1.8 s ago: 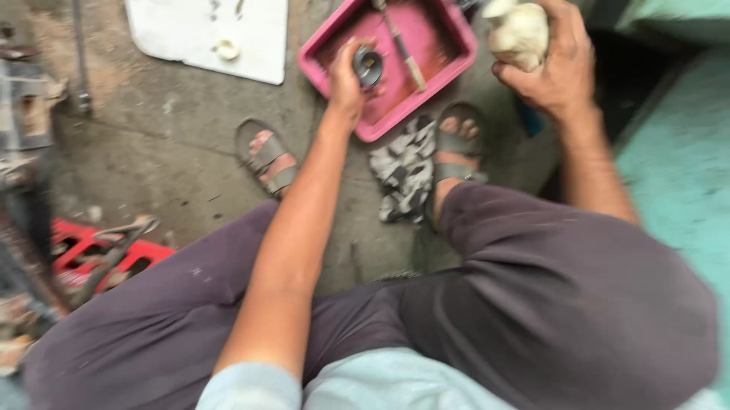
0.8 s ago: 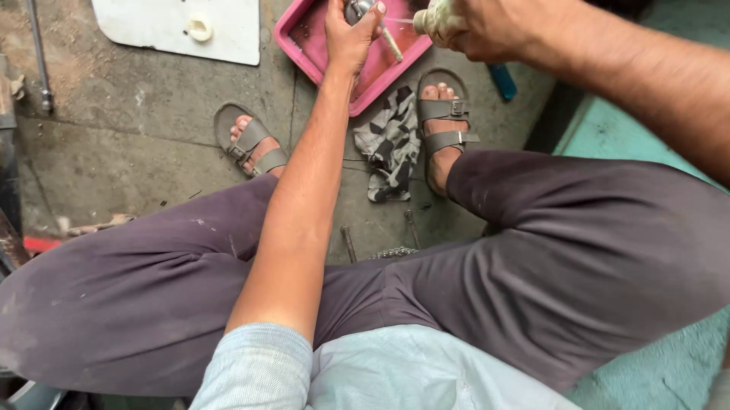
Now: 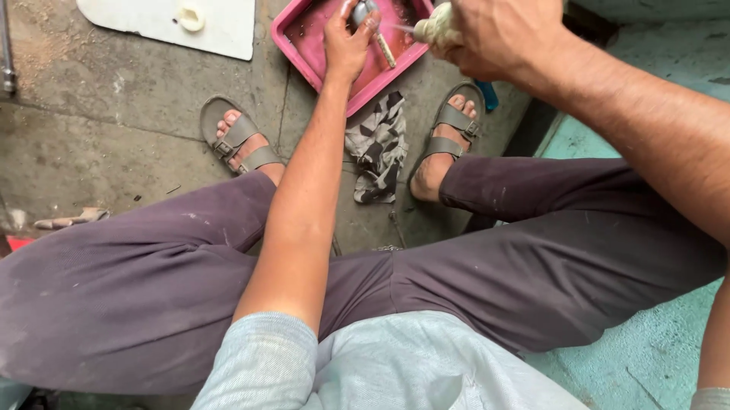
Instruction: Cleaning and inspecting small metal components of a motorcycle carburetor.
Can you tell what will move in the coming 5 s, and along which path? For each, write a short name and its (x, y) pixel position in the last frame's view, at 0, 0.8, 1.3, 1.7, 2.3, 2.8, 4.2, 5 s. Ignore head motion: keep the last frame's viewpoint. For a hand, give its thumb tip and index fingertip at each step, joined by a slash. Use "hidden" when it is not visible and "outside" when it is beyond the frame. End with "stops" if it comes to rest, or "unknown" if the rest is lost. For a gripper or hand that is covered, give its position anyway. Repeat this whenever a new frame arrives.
small metal carburetor float bowl: (364, 14) (363, 14) (384, 15) (386, 15) (388, 16) (376, 15) (373, 23) (379, 26)
off-white plastic squeeze bottle: (449, 28) (447, 25) (440, 19) (434, 17) (432, 18) (434, 23) (442, 27) (440, 27)
left hand: (378, 14)/(372, 6) (381, 11)/(370, 11) (394, 17)/(379, 5) (398, 17)/(381, 4) (401, 18)/(385, 5) (393, 16)/(370, 2) (358, 5)/(369, 9) (380, 8)/(382, 14)
right hand: (445, 49)/(472, 20) (455, 44)/(473, 20) (454, 33)/(466, 19) (445, 30)/(461, 14) (436, 31)/(456, 17) (439, 40)/(458, 22) (455, 39)/(469, 27) (456, 39)/(467, 34)

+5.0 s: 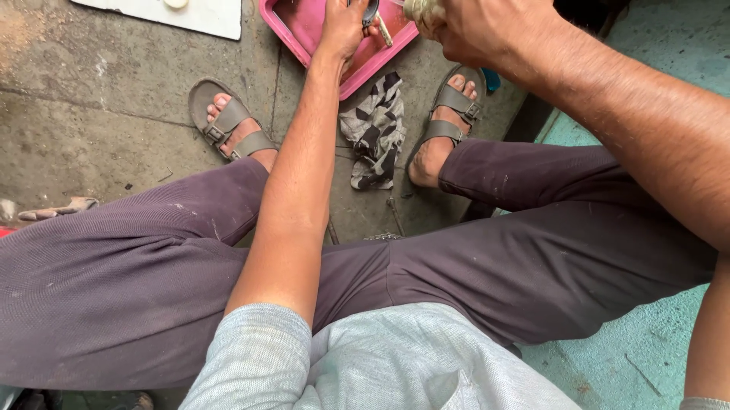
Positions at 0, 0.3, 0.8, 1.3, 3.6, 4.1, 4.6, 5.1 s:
small metal carburetor float bowl: (367, 10) (365, 8) (368, 8) (370, 28) hidden (111, 10) (102, 11) (88, 13)
off-white plastic squeeze bottle: (430, 11) (428, 10) (428, 12) (486, 14) outside stops
pink plastic tray: (340, 23) (340, 23) (340, 23) (340, 23) (340, 28) (358, 43) (365, 58) (360, 36)
grey metal carburetor body: hidden hidden hidden hidden outside outside outside (402, 38)
left hand: outside outside outside (376, 31)/(349, 7) unknown
right hand: (446, 25)/(458, 19) (445, 22)/(456, 17) (443, 28)/(449, 13) (492, 18)/(492, 20) (427, 30)/(432, 33) (452, 13)/(455, 1) outside (423, 14)/(421, 17)

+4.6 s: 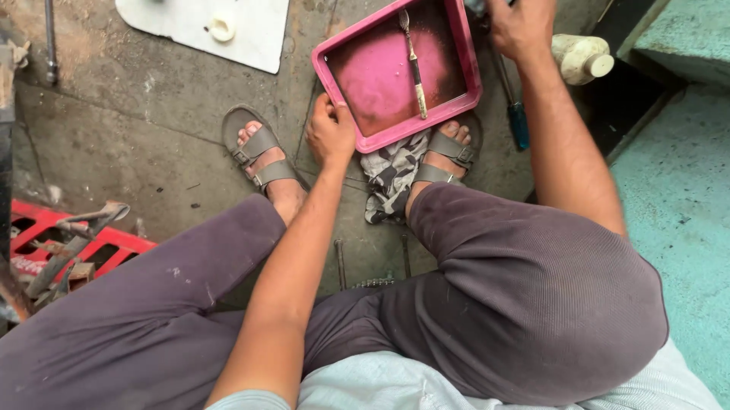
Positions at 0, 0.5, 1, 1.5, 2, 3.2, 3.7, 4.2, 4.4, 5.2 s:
small metal carburetor float bowl: (134, 3) (119, 19) hidden hidden hidden hidden hidden hidden hidden hidden
pink plastic tray: (397, 68) (404, 40) stops
grey metal carburetor body: (478, 9) (435, 68) (367, 95) (363, 93) (380, 90) (389, 114) (396, 199) (393, 191) (389, 189) (386, 211)
old toothbrush: (414, 68) (414, 68) (414, 68) (429, 48) (414, 71) (429, 57) (419, 61) (414, 67) stops
left hand: (340, 101)/(329, 96) (382, 73)/(369, 42) (341, 81)/(375, 59) (331, 77)/(376, 47) (339, 74)/(388, 50) (352, 93)/(394, 74) (349, 160)/(395, 152) (347, 156)/(391, 145) (341, 155)/(384, 143) (337, 185)/(376, 167)
right hand: outside (460, 56)/(458, 54) (435, 48)/(443, 39) (425, 54)/(430, 33) (415, 76)/(412, 55) (431, 56)/(430, 40) (423, 65)/(419, 51) (413, 67)/(411, 51) (412, 69)/(410, 52) (411, 72)/(408, 57)

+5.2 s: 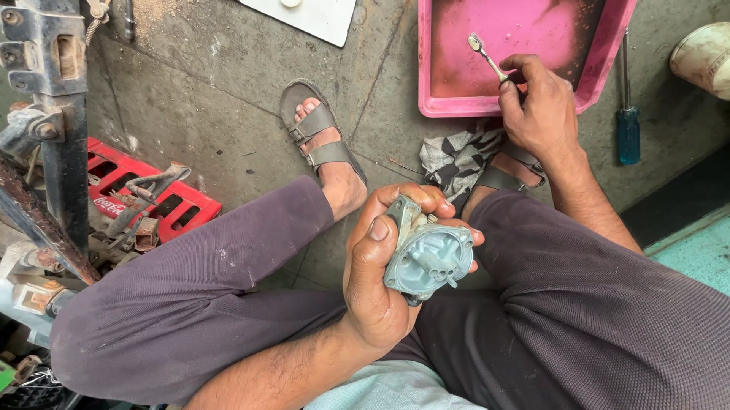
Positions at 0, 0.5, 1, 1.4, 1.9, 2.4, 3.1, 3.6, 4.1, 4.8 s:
grey metal carburetor body: (427, 253) (421, 250) (405, 193) (437, 101) (429, 76) (453, 84) (456, 87) (453, 78) (464, 76) (465, 79)
old toothbrush: (509, 79) (510, 77) (532, 59) (478, 50) (516, 93) (545, 49) (541, 68) (588, 51) (573, 62) (551, 78)
left hand: (376, 222)/(427, 205) (373, 221)/(422, 203) (380, 173)/(405, 153) (450, 99)/(440, 76) (396, 47)/(428, 40) (424, 60)/(463, 57) (439, 83)/(467, 62) (449, 62)/(456, 61) (490, 95)/(465, 56) (478, 92)/(473, 56)
right hand: (506, 82)/(508, 63) (506, 80)/(508, 62) (527, 63)/(528, 41) (469, 51)/(468, 36) (491, 97)/(491, 90) (498, 70)/(507, 63) (498, 75)/(513, 77) (550, 40)/(558, 43) (553, 26)/(558, 30) (497, 82)/(517, 90)

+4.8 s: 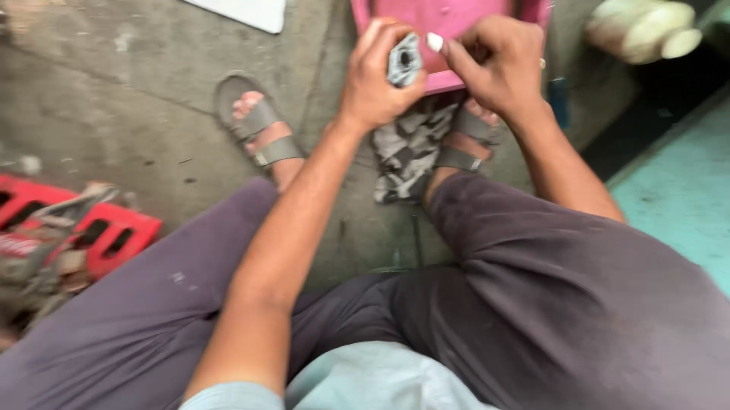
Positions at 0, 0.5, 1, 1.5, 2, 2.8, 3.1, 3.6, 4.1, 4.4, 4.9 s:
grey metal carburetor body: (404, 60) (409, 70) (379, 43) (393, 42) (406, 35) (440, 52) (439, 69) (383, 10) (404, 25) (393, 30) (405, 34)
old toothbrush: (485, 55) (479, 71) (524, 21) (450, 89) (439, 100) (509, 47) (511, 126) (546, 14) (506, 44) (481, 63) (440, 94)
left hand: (418, 73)/(409, 35) (428, 72)/(414, 37) (411, 62)/(400, 31) (366, 14)/(383, 4) (383, 25)/(394, 20) outside/(448, 9) (409, 37)/outside outside outside outside outside
right hand: (435, 61)/(454, 68) (436, 70)/(453, 67) (463, 19)/(466, 31) (417, 67)/(424, 63) (414, 69)/(433, 85) (480, 84)/(452, 52) (472, 121)/(461, 80) (515, 22)/outside (444, 51)/(452, 35) (414, 66)/(421, 49) (427, 92)/(421, 57)

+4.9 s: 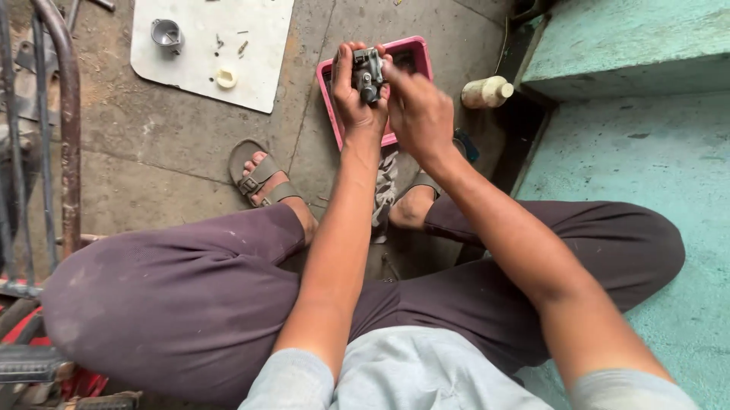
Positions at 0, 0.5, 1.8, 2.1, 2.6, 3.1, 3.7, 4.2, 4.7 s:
grey metal carburetor body: (367, 74) (372, 78) (365, 39) (366, 54) (349, 81) (347, 60) (356, 48) (369, 50) (367, 73)
old toothbrush: (401, 89) (404, 95) (402, 71) (404, 81) (414, 122) (422, 55) (399, 81) (430, 100) (407, 122)
left hand: (339, 48)/(352, 44) (344, 48)/(356, 39) (345, 42)/(360, 38) (361, 30)/(370, 29) (317, 56)/(334, 49) (317, 51)/(343, 38) (341, 43)/(351, 23) (359, 43)/(368, 20) (359, 53)/(372, 29)
right hand: (392, 92)/(386, 67) (395, 91)/(391, 69) (390, 60)/(402, 62) (391, 61)/(402, 65) (383, 120)/(390, 115) (407, 59)/(409, 44) (378, 68)/(378, 59) (393, 71)/(395, 79) (390, 88)/(403, 92)

